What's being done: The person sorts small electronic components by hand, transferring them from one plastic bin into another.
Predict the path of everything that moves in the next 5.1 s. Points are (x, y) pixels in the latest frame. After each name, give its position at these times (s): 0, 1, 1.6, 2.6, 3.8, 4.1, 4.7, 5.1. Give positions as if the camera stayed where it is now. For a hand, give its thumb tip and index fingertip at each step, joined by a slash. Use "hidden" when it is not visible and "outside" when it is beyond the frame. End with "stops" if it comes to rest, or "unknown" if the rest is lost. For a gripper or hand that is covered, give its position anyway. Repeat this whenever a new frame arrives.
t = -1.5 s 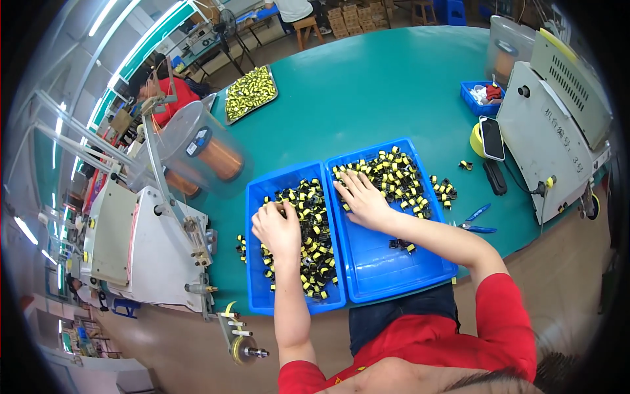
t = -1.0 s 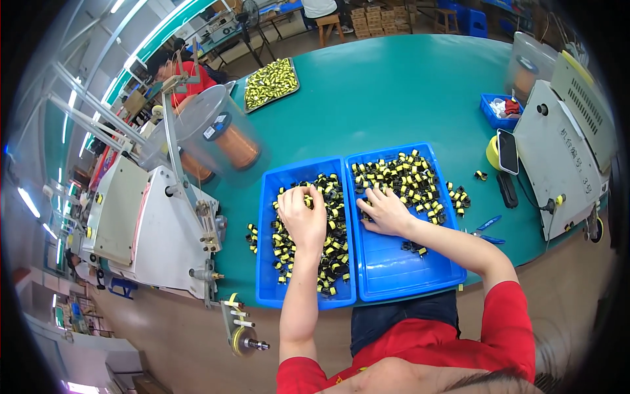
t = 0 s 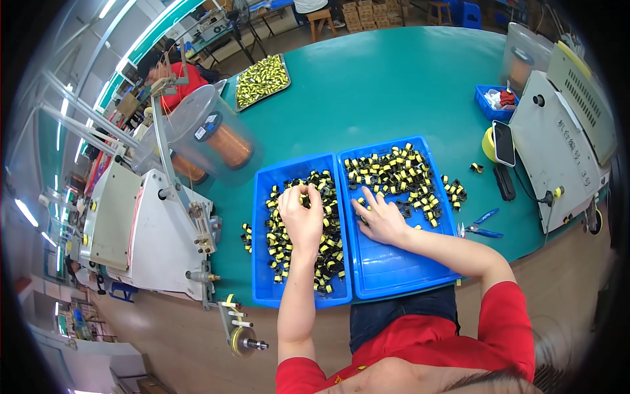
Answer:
handful of yellow and black components: (368, 209) (374, 215) (390, 207) (392, 226) (391, 218) (393, 217) (389, 222) (386, 226)
left hand: (312, 186)/(308, 192) (329, 191)/(323, 188) (370, 209)/(365, 189) (370, 211)/(370, 202) (367, 207)/(364, 201) (351, 200)/(364, 196) (370, 210)/(370, 208) (367, 208)/(369, 200)
right hand: (363, 221)/(359, 203) (367, 224)/(366, 211) (384, 186)/(373, 196) (384, 203)/(370, 216) (391, 191)/(376, 202) (391, 192)/(378, 201) (387, 195)/(374, 200) (382, 201)/(371, 202)

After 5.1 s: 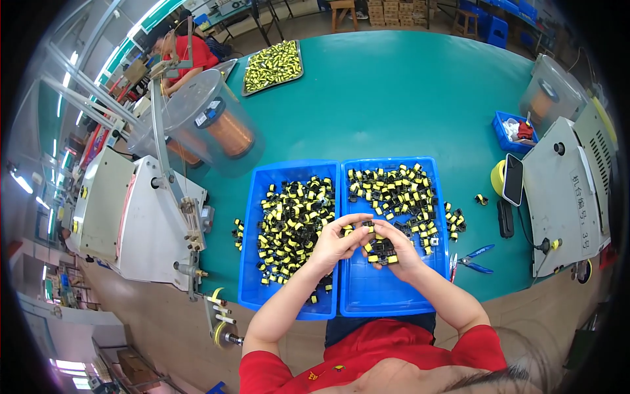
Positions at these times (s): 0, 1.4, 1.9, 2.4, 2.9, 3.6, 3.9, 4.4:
left hand: (364, 229)/(368, 219) (321, 209)/(310, 194) (359, 225)/(363, 218) (344, 213)/(355, 209) (360, 227)/(358, 207) (351, 222)/(358, 208) (358, 229)/(355, 210) (370, 240)/(361, 231)
right hand: (381, 224)/(369, 222) (380, 223)/(364, 224) (385, 221)/(365, 226) (389, 217)/(372, 226) (387, 214)/(369, 235) (380, 224)/(367, 229) (383, 219)/(365, 220) (381, 219)/(364, 232)

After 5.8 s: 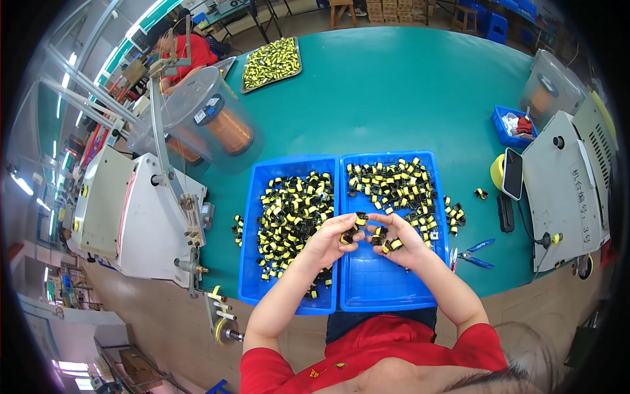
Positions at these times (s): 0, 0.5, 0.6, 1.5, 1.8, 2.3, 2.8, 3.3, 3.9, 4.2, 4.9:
handful of yellow and black components: (385, 240) (386, 238) (385, 238) (385, 243) (384, 242) (382, 233) (384, 238) (384, 242) (380, 230) (377, 222) (383, 221)
left hand: (352, 215)/(363, 218) (364, 222)/(356, 211) (363, 221)/(356, 210) (379, 240)/(370, 225) (366, 224)/(360, 215) (359, 220)/(363, 208) (304, 216)/(312, 213) (369, 233)/(369, 214) (352, 216)/(364, 202) (355, 221)/(363, 211) (354, 211)/(369, 215)
right hand: (384, 212)/(368, 215) (386, 210)/(371, 214) (386, 209)/(370, 212) (385, 213)/(372, 211) (381, 220)/(366, 211) (368, 235)/(371, 208) (379, 223)/(369, 224) (382, 213)/(366, 213) (376, 219)/(371, 214) (371, 231)/(369, 212) (383, 233)/(381, 208)

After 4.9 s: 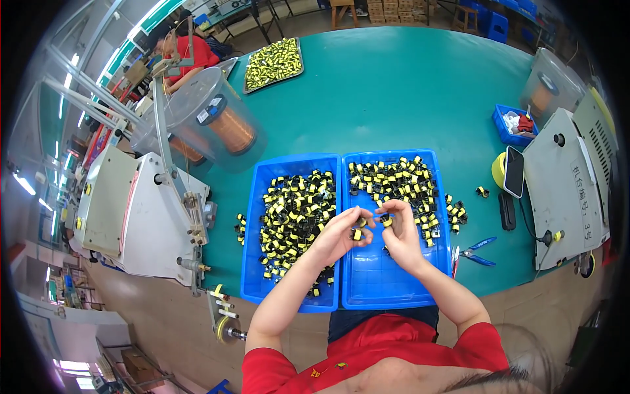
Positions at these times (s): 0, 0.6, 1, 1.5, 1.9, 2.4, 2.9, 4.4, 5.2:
handful of yellow and black components: (385, 220) (370, 225) hidden hidden hidden hidden hidden hidden hidden
handful of yellow and black components: hidden hidden hidden hidden (415, 230) (400, 229) (389, 236) (383, 223) (388, 233)
left hand: (356, 209)/(371, 214) (360, 214)/(368, 212) (354, 215)/(358, 207) (290, 206)/(284, 205) (309, 200)/(303, 200) (326, 203)/(320, 204) (330, 204)/(324, 205) (335, 207)/(330, 208) (367, 222)/(366, 209)
right hand: (385, 232)/(383, 206) (371, 231)/(375, 211) (373, 230)/(375, 213) (375, 231)/(375, 220) (395, 241)/(409, 218) (379, 247)/(391, 225) (375, 243)/(386, 225) (370, 235)/(371, 223) (388, 206)/(373, 216)

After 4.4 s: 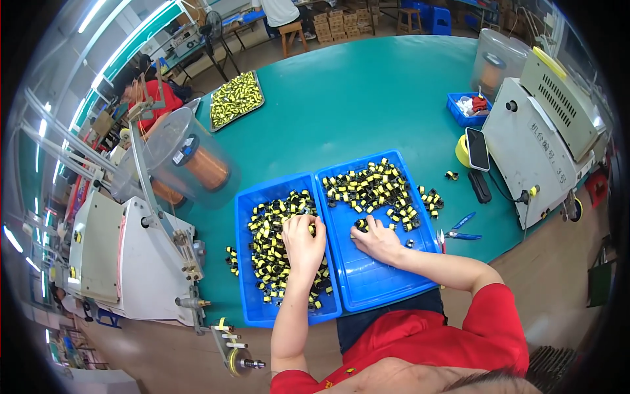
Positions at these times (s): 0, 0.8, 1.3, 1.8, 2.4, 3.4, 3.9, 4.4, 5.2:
handful of yellow and black components: (365, 227) (372, 231) (377, 236) (377, 240) (375, 247) (385, 233) (389, 232) (385, 240) (375, 242)
left hand: (318, 219)/(313, 222) (350, 226)/(347, 216) (349, 232)/(346, 215) (341, 225)/(346, 215) (360, 236)/(355, 223) (353, 231)/(343, 228) (344, 222)/(357, 224) (360, 230)/(360, 230) (353, 230)/(352, 225)
right hand: (355, 241)/(354, 230) (366, 207)/(355, 220) (373, 209)/(360, 224) (370, 215)/(358, 233) (366, 220)/(355, 236) (381, 207)/(366, 216) (389, 208)/(373, 214) (384, 219)/(371, 225) (376, 219)/(364, 228)

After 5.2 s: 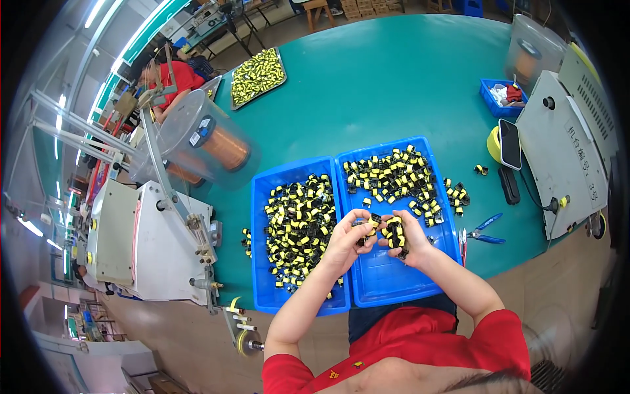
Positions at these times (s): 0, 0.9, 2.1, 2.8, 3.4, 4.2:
handful of yellow and black components: (394, 234) (387, 246) (387, 247) (390, 244) (393, 246) (396, 241)
left hand: (369, 223)/(369, 217) (348, 237)/(344, 228) (375, 231)/(374, 217) (368, 222)/(359, 218) (359, 214)/(366, 208) (370, 223)/(375, 213)
right hand: (396, 211)/(384, 218) (382, 215)/(368, 231) (383, 212)/(369, 234) (383, 213)/(365, 214) (384, 224)/(369, 218) (390, 212)/(373, 217)

